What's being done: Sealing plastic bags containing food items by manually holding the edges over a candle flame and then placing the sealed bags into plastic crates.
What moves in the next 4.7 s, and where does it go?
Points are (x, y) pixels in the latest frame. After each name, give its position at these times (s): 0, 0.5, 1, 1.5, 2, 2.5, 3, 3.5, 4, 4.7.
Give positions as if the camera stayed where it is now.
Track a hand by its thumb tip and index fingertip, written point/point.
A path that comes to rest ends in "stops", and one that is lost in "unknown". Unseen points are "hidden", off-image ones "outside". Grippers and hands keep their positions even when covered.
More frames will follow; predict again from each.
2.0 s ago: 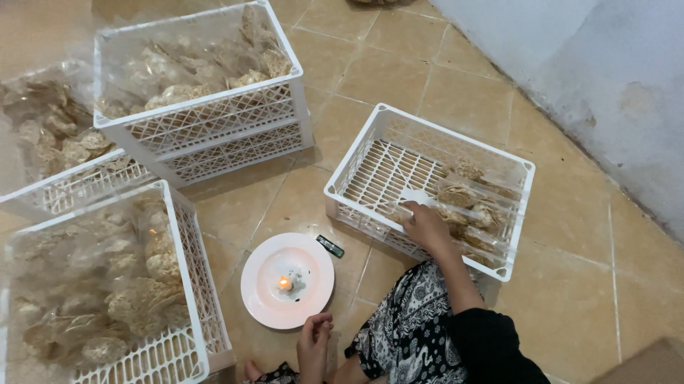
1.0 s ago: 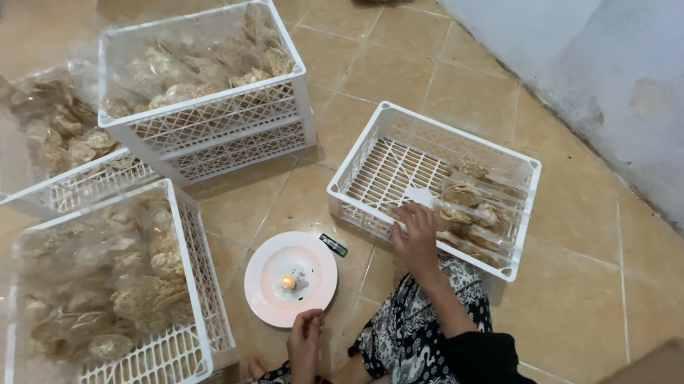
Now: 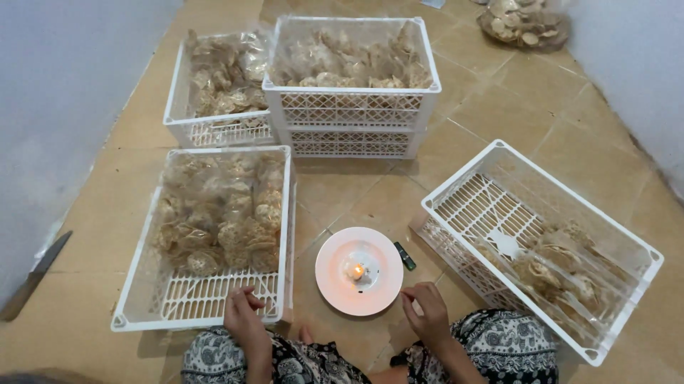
left hand: (235, 290)/(254, 289) (251, 296)/(269, 296) (289, 312)/(307, 313) (298, 325)/(318, 326) (307, 315)/(324, 317) (277, 307)/(290, 307) (243, 307)/(252, 301) (204, 267)/(211, 258) (218, 271)/(220, 267) (273, 302)/(270, 270)
right hand: (401, 296)/(400, 292) (410, 299)/(412, 309) (461, 297)/(463, 276) (518, 297)/(534, 291) (518, 309)/(529, 301) (507, 308)/(514, 295) (352, 308)/(346, 297) (326, 358)/(316, 353) (339, 347)/(329, 342) (341, 353)/(330, 348)

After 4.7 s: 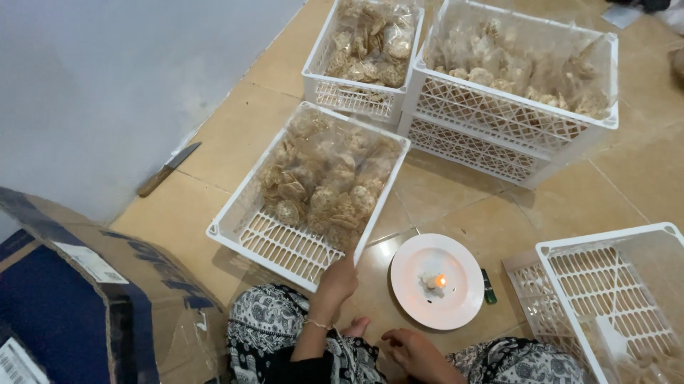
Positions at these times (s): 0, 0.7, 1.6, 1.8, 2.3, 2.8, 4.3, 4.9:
clear plastic bag of crackers: (342, 233) (341, 219) (415, 301) (412, 313) (424, 317) (424, 319) (422, 329) (421, 327)
left hand: (350, 275)/(355, 244) (368, 232)/(360, 215) (434, 344)/(415, 304) (366, 317)/(366, 317) (422, 308)/(414, 285) (420, 308)/(423, 307) (411, 305)/(422, 311) (415, 310)/(423, 307)
right hand: (391, 349)/(381, 339) (389, 350)/(382, 342) (423, 326)/(425, 299) (434, 324)/(428, 308) (437, 322)/(440, 303) (434, 323)/(438, 303) (465, 317)/(466, 319) (438, 322)/(438, 321)

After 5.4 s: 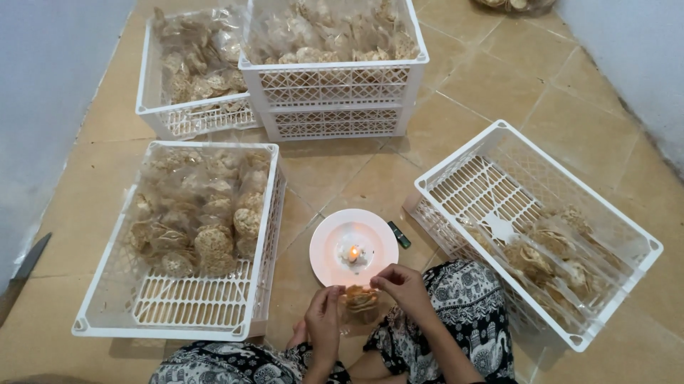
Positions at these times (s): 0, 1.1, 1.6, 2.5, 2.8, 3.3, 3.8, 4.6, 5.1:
clear plastic bag of crackers: (359, 303) (360, 302) (359, 296) (356, 293) (356, 293) (360, 293) (370, 293) (370, 304) (371, 306)
left hand: (334, 289)/(342, 287) (333, 288)/(333, 278) (339, 284)/(339, 271) (337, 279)/(339, 276) (336, 278)/(338, 273) (337, 276)/(337, 275) (366, 277)/(363, 280) (364, 298)/(368, 290) (353, 305)/(364, 288)
right hand: (372, 283)/(373, 281) (379, 271)/(379, 255) (381, 268)/(376, 259) (376, 275)/(375, 262) (377, 274)/(377, 270) (373, 276)/(374, 270) (372, 278)/(370, 272) (370, 295)/(367, 285) (374, 291)/(369, 280)

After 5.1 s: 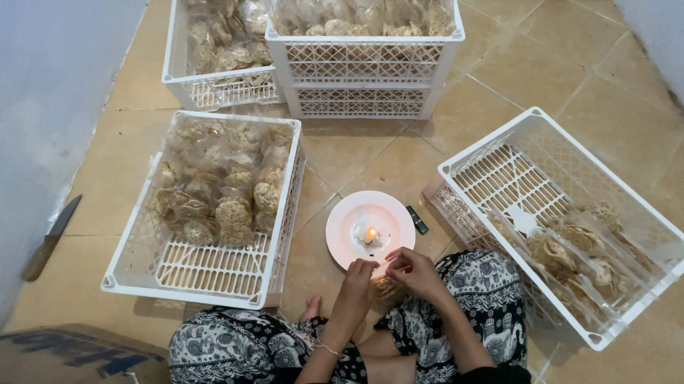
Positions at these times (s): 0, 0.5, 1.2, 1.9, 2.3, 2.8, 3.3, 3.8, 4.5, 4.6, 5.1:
clear plastic bag of crackers: (385, 287) (388, 286) (385, 287) (382, 291) (389, 304) (394, 345) (399, 364) (396, 352) (400, 299) (399, 294) (402, 289)
left hand: (367, 285)/(379, 269) (370, 280)/(380, 268) (372, 273)/(374, 278) (371, 277)/(372, 284) (380, 287)/(379, 294) (394, 316)/(389, 321) (398, 340)/(393, 342) (396, 327)/(392, 329) (395, 291)/(392, 294) (396, 285)/(393, 288) (396, 280)/(393, 286)
right hand: (389, 273)/(385, 261) (390, 261)/(387, 262) (386, 263)/(383, 267) (387, 269)/(384, 263) (395, 287)/(392, 277) (405, 321)/(403, 299) (401, 347)/(399, 330) (396, 333)/(393, 313) (401, 294)/(397, 288) (402, 291)/(398, 286) (403, 281)/(400, 273)

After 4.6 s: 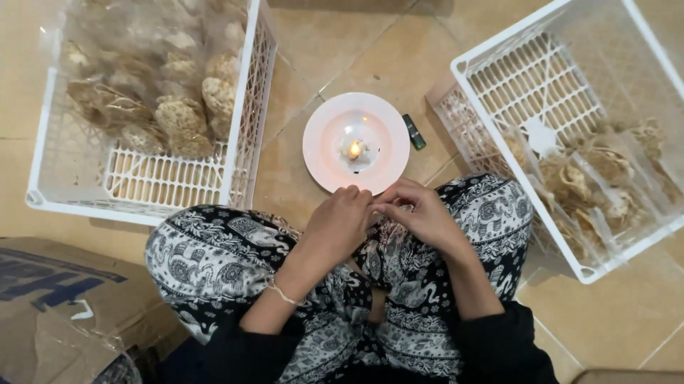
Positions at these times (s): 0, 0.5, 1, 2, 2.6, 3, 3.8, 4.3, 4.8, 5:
clear plastic bag of crackers: (373, 217) (377, 211) (376, 218) (362, 218) (362, 215) (358, 218) (356, 217) (354, 218) (350, 225) (351, 224)
left hand: (370, 207)/(367, 210) (372, 201)/(368, 207) (367, 203)/(367, 210) (360, 201)/(361, 208) (357, 197)/(359, 209) (358, 198)/(361, 207) (351, 196)/(352, 207) (354, 196)/(357, 209) (351, 203)/(356, 214) (354, 205)/(355, 207)
right hand: (377, 213)/(373, 208) (380, 202)/(377, 194) (390, 195)/(385, 189) (370, 206)/(370, 203) (378, 190)/(373, 196) (367, 210)/(364, 192) (368, 204)/(365, 193) (362, 213)/(359, 196) (364, 211)/(360, 208) (366, 209)/(362, 210)

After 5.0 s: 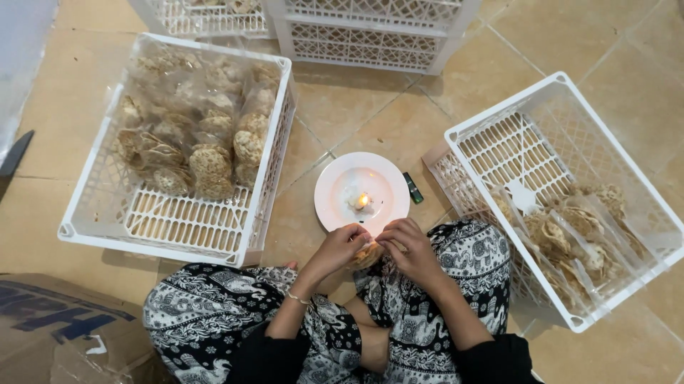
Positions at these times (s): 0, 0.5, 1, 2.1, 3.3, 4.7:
clear plastic bag of crackers: (368, 254) (375, 250) (379, 248) (370, 249) (363, 236) (364, 247)
left hand: (370, 236)/(371, 239) (370, 243)/(370, 243) (378, 239)/(373, 242) (367, 236)/(369, 236) (340, 214)/(342, 217) (362, 232)/(362, 230)
right hand: (382, 241)/(378, 241) (382, 236)/(378, 236) (384, 233)/(380, 233) (378, 235)/(369, 235) (392, 212)/(381, 212) (375, 228)/(370, 218)

